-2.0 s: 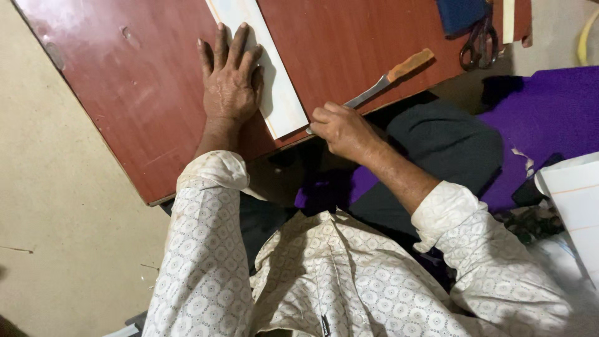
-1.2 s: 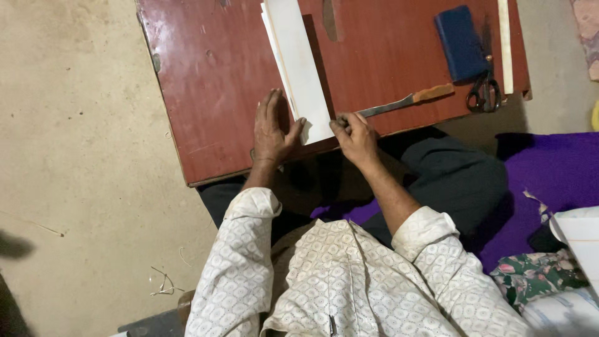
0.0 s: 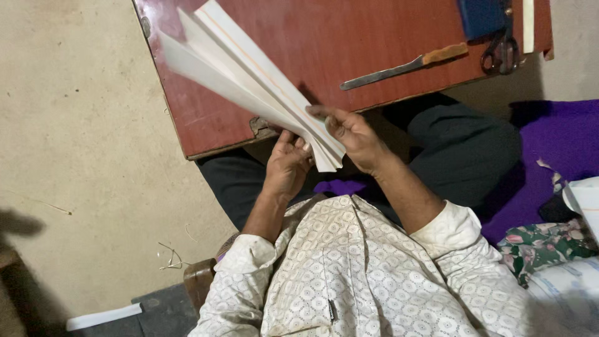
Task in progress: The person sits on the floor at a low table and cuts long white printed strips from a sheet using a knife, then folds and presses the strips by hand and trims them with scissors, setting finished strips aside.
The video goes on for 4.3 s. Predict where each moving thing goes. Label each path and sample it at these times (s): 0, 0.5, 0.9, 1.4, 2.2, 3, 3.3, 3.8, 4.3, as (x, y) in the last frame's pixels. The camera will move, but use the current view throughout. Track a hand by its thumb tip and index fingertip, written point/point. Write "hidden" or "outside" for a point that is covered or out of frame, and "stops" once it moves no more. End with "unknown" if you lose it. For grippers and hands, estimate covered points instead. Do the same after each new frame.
folded white paper strip with orange line: (262, 86) (333, 116) (308, 126) (311, 151) (308, 158) (313, 165) (307, 164) (283, 158) (270, 156)
left hand: (308, 144)/(304, 118) (288, 171)/(313, 133) (227, 141)/(273, 132) (277, 132)/(272, 125) (279, 133)/(261, 125) (283, 139)/(281, 133) (259, 140)/(257, 132) (220, 138)/(218, 130) (268, 162)/(270, 150)
right hand: (328, 119)/(308, 111) (342, 119)/(322, 94) (340, 134)/(344, 122) (325, 157)/(325, 146) (318, 142)/(315, 142) (296, 118)/(296, 122) (317, 149)/(319, 148) (360, 177)/(359, 178) (348, 173)/(350, 173)

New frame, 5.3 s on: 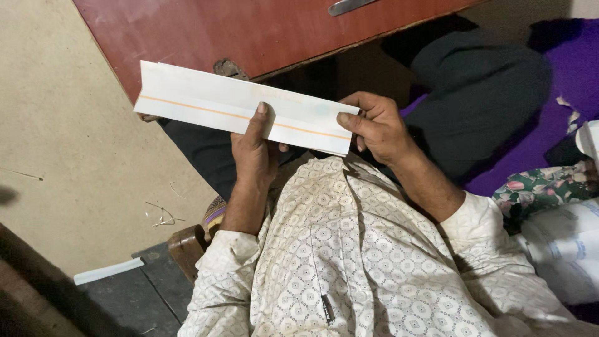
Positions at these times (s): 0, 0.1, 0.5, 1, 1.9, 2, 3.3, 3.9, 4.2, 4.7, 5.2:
folded white paper strip with orange line: (245, 106) (247, 108) (238, 109) (262, 88) (231, 68) (231, 64) (247, 85) (241, 42) (253, 39) (249, 28) (249, 31)
knife with wooden handle: (360, 2) (360, 2) (360, 2) (360, 2) (360, 2) (360, 2) (360, 2) outside outside (419, 18) (411, 32)
left hand: (261, 106)/(264, 102) (265, 107)/(268, 102) (268, 113)/(269, 107) (204, 98)/(211, 79) (213, 84)/(212, 72) (213, 80)/(212, 69) (299, 102)/(297, 74) (285, 17)/(278, 2) (284, 20)/(281, 9) (281, 21)/outside (301, 30)/(310, 1)
right hand: (342, 118)/(336, 112) (345, 113)/(339, 108) (340, 127)/(338, 108) (366, 82)/(363, 72) (347, 67)/(348, 38) (352, 62)/(354, 34) (314, 46)/(312, 32) outside (442, 7)/outside (433, 27)/(452, 29) (427, 44)/(448, 42)

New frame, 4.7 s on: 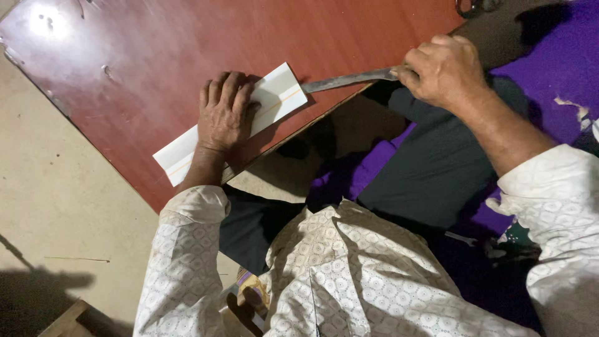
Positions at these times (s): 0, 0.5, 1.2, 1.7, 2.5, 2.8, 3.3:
folded white paper strip with orange line: (231, 124) (231, 126) (276, 102) (284, 100) (326, 74) stops
knife with wooden handle: (376, 75) (373, 88) (346, 106) (350, 101) (349, 109) (341, 114) (315, 165)
left hand: (257, 108)/(253, 87) (275, 111)/(276, 86) (308, 86)/(305, 72) (271, 130)/(277, 107) (305, 104)/(308, 87) (308, 105)/(312, 88) (313, 120)/(311, 80)
right hand: (396, 73)/(415, 70) (395, 88)/(414, 81) (360, 106)/(380, 103) (370, 100)/(386, 94) (361, 108)/(379, 104) (357, 113)/(376, 111) (325, 161)/(340, 154)

